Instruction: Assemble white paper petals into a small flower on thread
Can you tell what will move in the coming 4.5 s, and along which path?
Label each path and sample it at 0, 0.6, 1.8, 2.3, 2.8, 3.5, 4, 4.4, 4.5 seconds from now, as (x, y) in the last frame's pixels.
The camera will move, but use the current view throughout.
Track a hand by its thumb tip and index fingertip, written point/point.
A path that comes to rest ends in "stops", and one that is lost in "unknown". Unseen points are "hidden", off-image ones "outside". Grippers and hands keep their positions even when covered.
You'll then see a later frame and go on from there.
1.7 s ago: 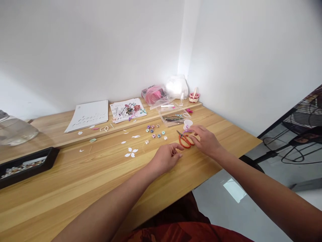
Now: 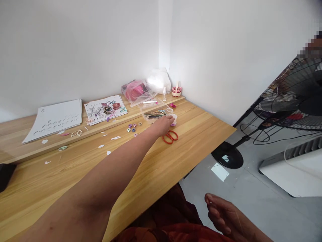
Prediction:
thin gold wire thread: hidden hidden (86, 199) (95, 166) (92, 183) (99, 163) (89, 174) (89, 170) (88, 169)
left hand: (170, 127)/(176, 123) (151, 161)/(153, 173) (85, 172)/(102, 176) (90, 167)/(104, 172) (87, 167)/(95, 170) (86, 166)/(93, 168) (77, 165)/(86, 166) (79, 166)/(87, 168) (80, 166)/(88, 167)
right hand: (206, 196)/(211, 205) (177, 190)/(184, 195) (99, 176)/(112, 188) (96, 164)/(108, 176) (104, 158)/(113, 168) (110, 152)/(118, 161) (95, 173)/(102, 172) (91, 169)/(98, 171) (89, 168)/(98, 170)

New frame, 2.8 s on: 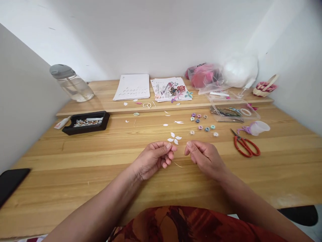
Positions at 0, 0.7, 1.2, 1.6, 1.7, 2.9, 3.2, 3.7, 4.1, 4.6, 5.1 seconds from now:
thin gold wire thread: (176, 162) (178, 144) (172, 151) (173, 148) (173, 147) (177, 150) stops
left hand: (173, 145)/(176, 150) (171, 143)/(172, 146) (167, 139)/(169, 143) (169, 142)/(171, 145) (169, 142)/(172, 145) (179, 151)/(179, 154) (179, 151)/(180, 156) (181, 154)/(180, 158) (178, 151)/(178, 155) (177, 151)/(179, 154) (178, 154)/(180, 151)
right hand: (188, 143)/(188, 155) (192, 140)/(193, 150) (179, 154)/(180, 155) (175, 149)/(176, 151) (175, 147)/(177, 151) (178, 149)/(179, 152) (179, 148)/(182, 152) (177, 150)/(181, 154) (178, 148)/(181, 152) stops

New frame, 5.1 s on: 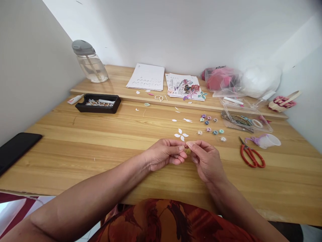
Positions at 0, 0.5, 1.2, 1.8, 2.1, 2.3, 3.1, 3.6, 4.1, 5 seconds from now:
left hand: (187, 149)/(188, 147) (189, 150)/(186, 152) (189, 149)/(185, 152) (187, 149)/(183, 152) (189, 148)/(184, 152) (189, 147)/(184, 151) (189, 147)/(184, 151) (189, 146)/(186, 151) (190, 151)/(185, 153) (187, 150)/(180, 153)
right hand: (188, 142)/(190, 147) (187, 143)/(189, 150) (187, 144)/(190, 150) (188, 144)/(186, 146) (186, 145)/(187, 148) (187, 145)/(188, 148) (188, 144)/(188, 150) (188, 144)/(190, 149) (187, 145)/(188, 151) (252, 178)/(249, 181)

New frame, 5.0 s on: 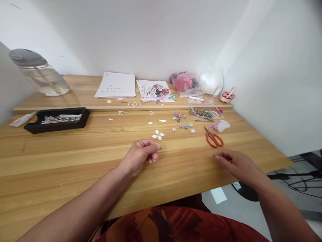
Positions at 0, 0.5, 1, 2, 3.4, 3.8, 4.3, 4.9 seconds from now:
red-handled scissors: (213, 138) (216, 145) (216, 195) (165, 155) (167, 159) (166, 162) (166, 163) (202, 153)
thin gold wire thread: (162, 148) (162, 146) (159, 144) (158, 144) (137, 126) (117, 123) (127, 115) hidden
left hand: (163, 146)/(158, 151) (162, 145)/(158, 149) (159, 143)/(157, 147) (158, 143)/(155, 146) (138, 124)/(136, 128) (117, 123)/(117, 123) (129, 113)/(128, 118) (183, 111)/(183, 111)
right hand: (216, 156)/(215, 159) (221, 150)/(224, 151) (216, 203)/(211, 196) (160, 159)/(166, 160) (160, 163)/(169, 163) (159, 164)/(169, 165) (161, 168)/(170, 166) (182, 154)/(189, 156)

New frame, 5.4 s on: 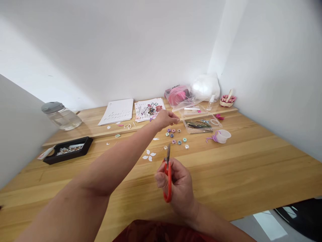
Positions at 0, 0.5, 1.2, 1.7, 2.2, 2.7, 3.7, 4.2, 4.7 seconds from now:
red-handled scissors: (168, 176) (179, 159) (176, 163) (171, 164) (169, 163) (173, 161) stops
thin gold wire thread: hidden (160, 149) (161, 161) (157, 164) (157, 165) (159, 164) (160, 162) stops
left hand: (179, 121)/(178, 121) (160, 145)/(158, 146) (154, 158)/(158, 156) (156, 164)/(160, 162) (155, 164)/(161, 159) (156, 165)/(161, 157) (156, 166)/(161, 157) (154, 163)/(157, 159) (154, 163)/(157, 158)
right hand: (155, 174)/(162, 176) (165, 157)/(168, 155) (163, 160)/(166, 163) (157, 164)/(161, 170) (156, 164)/(158, 168) (160, 162)/(163, 165) (162, 160)/(166, 164) stops

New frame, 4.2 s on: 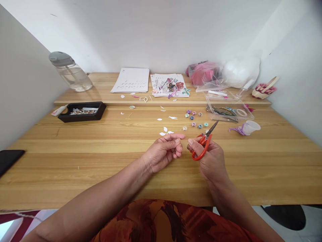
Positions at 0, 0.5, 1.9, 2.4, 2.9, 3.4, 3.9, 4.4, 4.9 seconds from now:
left hand: (182, 141)/(184, 137) (181, 140)/(183, 137) (180, 137)/(184, 134) (184, 143)/(183, 139) (184, 144)/(183, 144) (186, 145)/(180, 147) (185, 147)/(184, 146) (187, 146)/(183, 148) (186, 146)/(185, 145)

